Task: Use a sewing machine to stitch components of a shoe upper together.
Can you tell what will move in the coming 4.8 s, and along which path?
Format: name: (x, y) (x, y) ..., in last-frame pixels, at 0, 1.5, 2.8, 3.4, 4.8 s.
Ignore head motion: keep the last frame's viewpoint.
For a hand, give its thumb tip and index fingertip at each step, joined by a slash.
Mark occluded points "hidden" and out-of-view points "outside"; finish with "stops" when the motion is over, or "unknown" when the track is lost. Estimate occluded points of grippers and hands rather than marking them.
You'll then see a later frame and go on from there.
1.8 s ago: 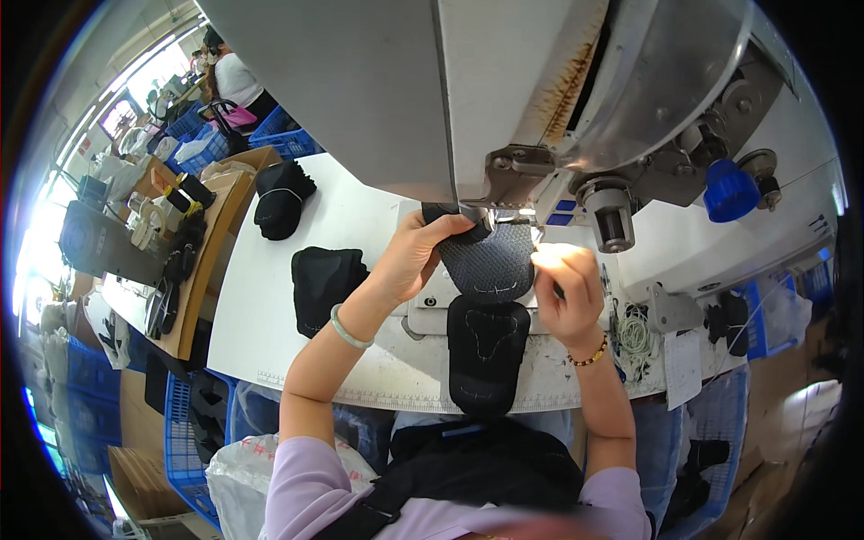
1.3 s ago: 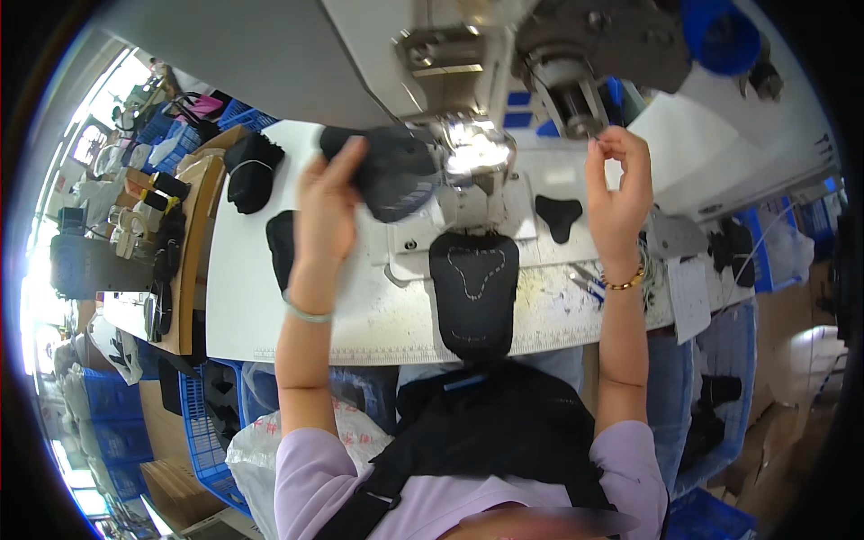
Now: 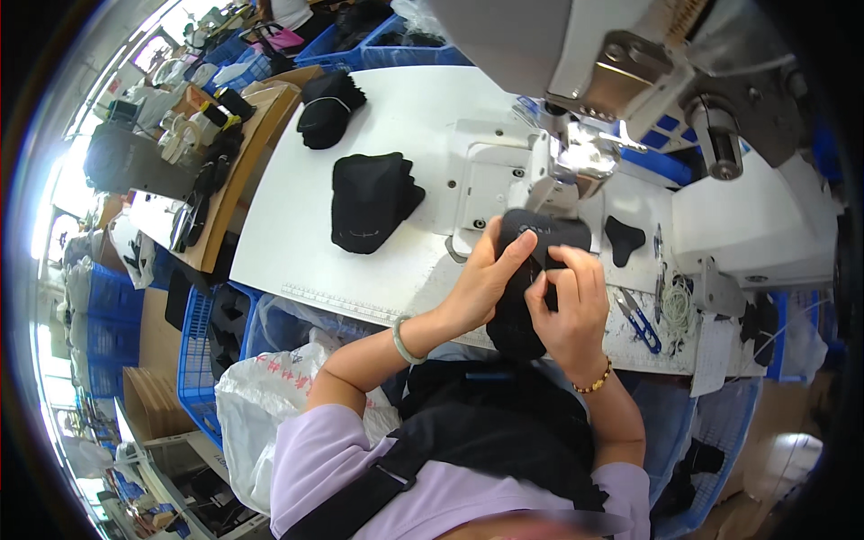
black mesh shoe tongue: (535, 277) (535, 240) (527, 176) (551, 179) (541, 180)
small black three-lobed patch: (622, 239) (531, 208) (515, 169) (539, 165) (543, 170)
left hand: (530, 234)/(533, 236) (529, 207)/(538, 202) (502, 140)/(515, 143) (532, 136)/(545, 138) (539, 150)/(545, 144)
right hand: (547, 273)/(554, 273) (587, 239)/(597, 231) (540, 221)/(537, 180) (548, 211)/(567, 169) (565, 225)/(559, 182)

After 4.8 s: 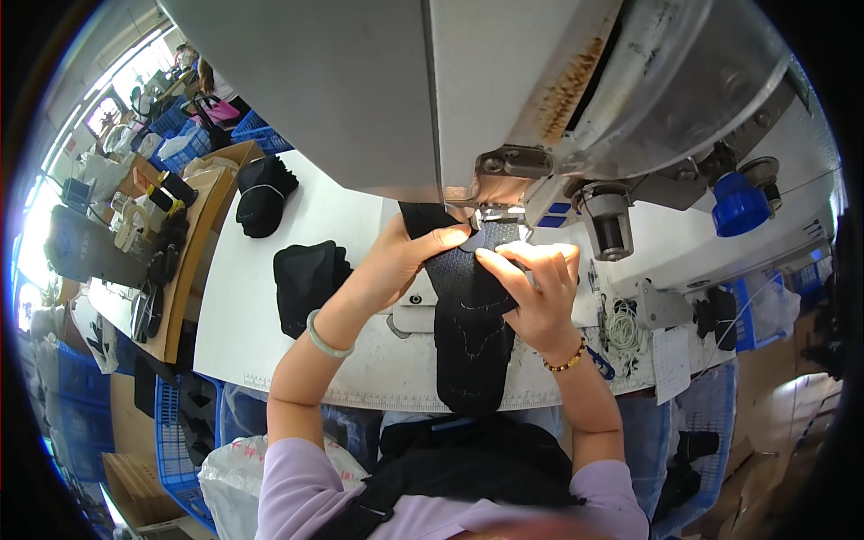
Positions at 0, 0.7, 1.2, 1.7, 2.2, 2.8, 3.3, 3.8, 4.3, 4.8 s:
black mesh shoe tongue: (463, 261) (466, 264) (470, 251) (467, 245) (466, 243) (462, 242) (459, 248) (462, 256) (474, 255) (481, 256)
small black three-lobed patch: (471, 238) (468, 241) (465, 228) (453, 226) (433, 236) (440, 243) (454, 258) (462, 255) (475, 259) (488, 259)
left hand: (460, 228)/(467, 217) (456, 230)/(463, 220) (448, 223)/(457, 207) (456, 225)/(465, 217) (460, 232)/(466, 224) (435, 211)/(449, 207) (456, 238)/(461, 228) (417, 278)/(423, 262) (460, 281)/(475, 246) (463, 278)/(480, 263)
right hand: (497, 288)/(483, 254) (488, 289)/(483, 252) (508, 275)/(486, 249) (508, 279)/(494, 253) (539, 255)/(523, 235) (538, 237)/(539, 220) (532, 249)/(543, 242) (499, 290)/(502, 279) (506, 285)/(506, 276) (517, 281)/(515, 274)

